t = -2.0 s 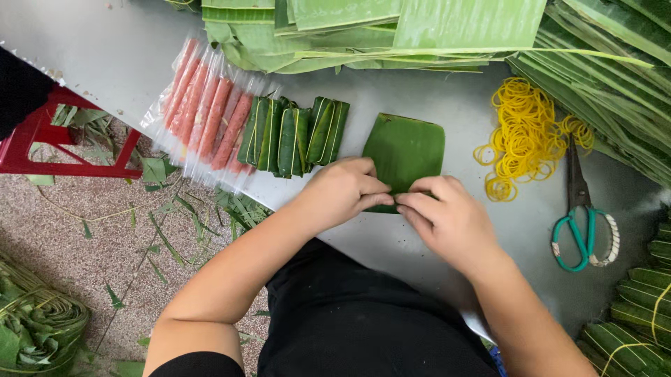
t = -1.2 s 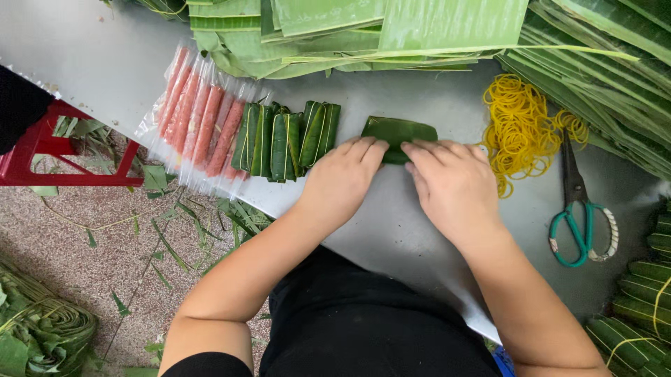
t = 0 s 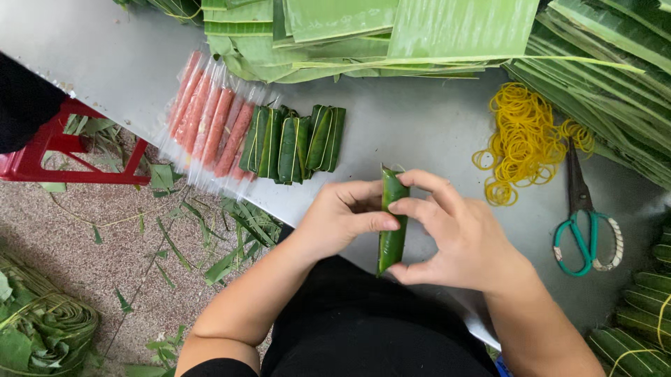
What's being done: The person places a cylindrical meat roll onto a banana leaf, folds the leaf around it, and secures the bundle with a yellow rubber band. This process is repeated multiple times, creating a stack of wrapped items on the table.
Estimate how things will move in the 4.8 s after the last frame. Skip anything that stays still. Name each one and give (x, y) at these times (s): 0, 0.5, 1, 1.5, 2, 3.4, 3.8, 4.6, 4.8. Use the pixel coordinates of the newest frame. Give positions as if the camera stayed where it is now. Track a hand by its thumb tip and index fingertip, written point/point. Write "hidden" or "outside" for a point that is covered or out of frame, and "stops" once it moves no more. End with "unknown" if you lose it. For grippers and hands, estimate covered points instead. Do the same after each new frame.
banana leaf wrapped around a meat roll: (392, 221) (394, 204) (403, 243) (400, 227) (417, 255) (407, 266) (376, 194) (376, 219) (376, 200)
yellow rubber band: hidden hidden hidden hidden hidden (436, 206) (379, 238) (419, 215) (395, 239)
left hand: (392, 225)/(400, 185) (397, 246)/(394, 183) (385, 252)/(417, 216) (397, 279)/(399, 193) (406, 286)/(419, 208) (389, 301)/(405, 198) (375, 249)/(372, 155) (401, 259)/(354, 185) (394, 250)/(362, 157)
right hand: (396, 264)/(401, 205) (399, 240)/(398, 190) (396, 251)/(389, 238) (416, 216)/(409, 188) (421, 221)/(418, 220) (440, 205)/(433, 209) (387, 256)/(398, 251) (405, 234)/(385, 186) (393, 251)/(377, 202)

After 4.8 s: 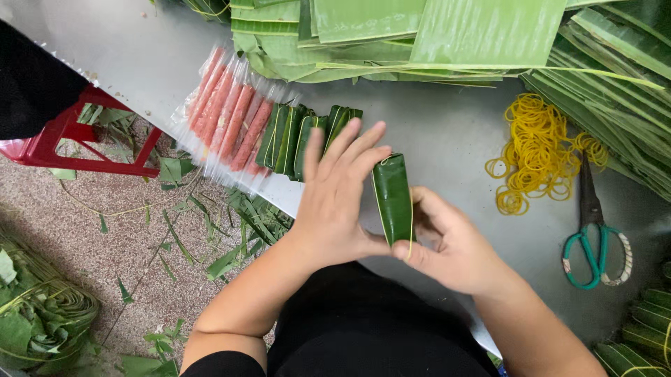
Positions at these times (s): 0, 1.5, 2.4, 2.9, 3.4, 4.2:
banana leaf wrapped around a meat roll: (393, 200) (374, 160) hidden hidden hidden hidden
bunch of leaf-wrapped rolls: (304, 138) (340, 153) (389, 190) (390, 211) (393, 219) (309, 244)
left hand: (408, 251)/(387, 156) (355, 160)/(300, 102) (390, 266)/(339, 136) (375, 296)/(347, 157) (387, 282)/(377, 173) (339, 267)/(273, 233)
right hand: (406, 252)/(391, 203) (361, 150)/(363, 114) (393, 257)/(431, 134) (387, 265)/(436, 147) (397, 260)/(410, 168) (337, 241)/(288, 187)

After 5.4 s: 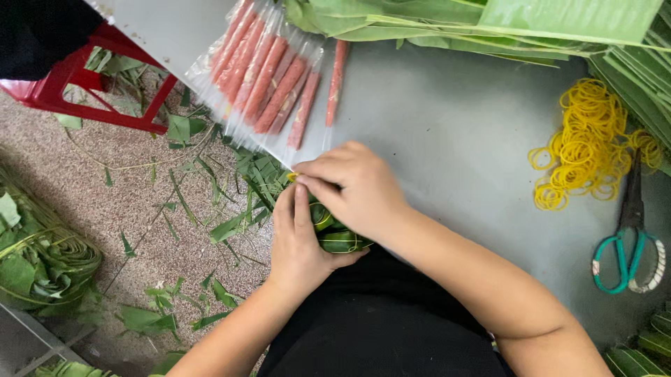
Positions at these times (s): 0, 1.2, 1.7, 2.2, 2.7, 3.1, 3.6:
bunch of leaf-wrapped rolls: (330, 220) (330, 218) (352, 203) (383, 111) (394, 102) stops
left hand: (361, 250)/(296, 187) (362, 249)/(288, 211) (388, 248)/(304, 177) (349, 138)/(365, 99) (370, 136)/(406, 114) (392, 141)/(373, 103) (354, 131)/(361, 100)
right hand: (311, 181)/(305, 168) (367, 208)/(346, 198) (411, 200)/(386, 164) (398, 142)/(402, 102) (405, 151)/(413, 107) (401, 151)/(407, 104) (388, 141)/(418, 149)

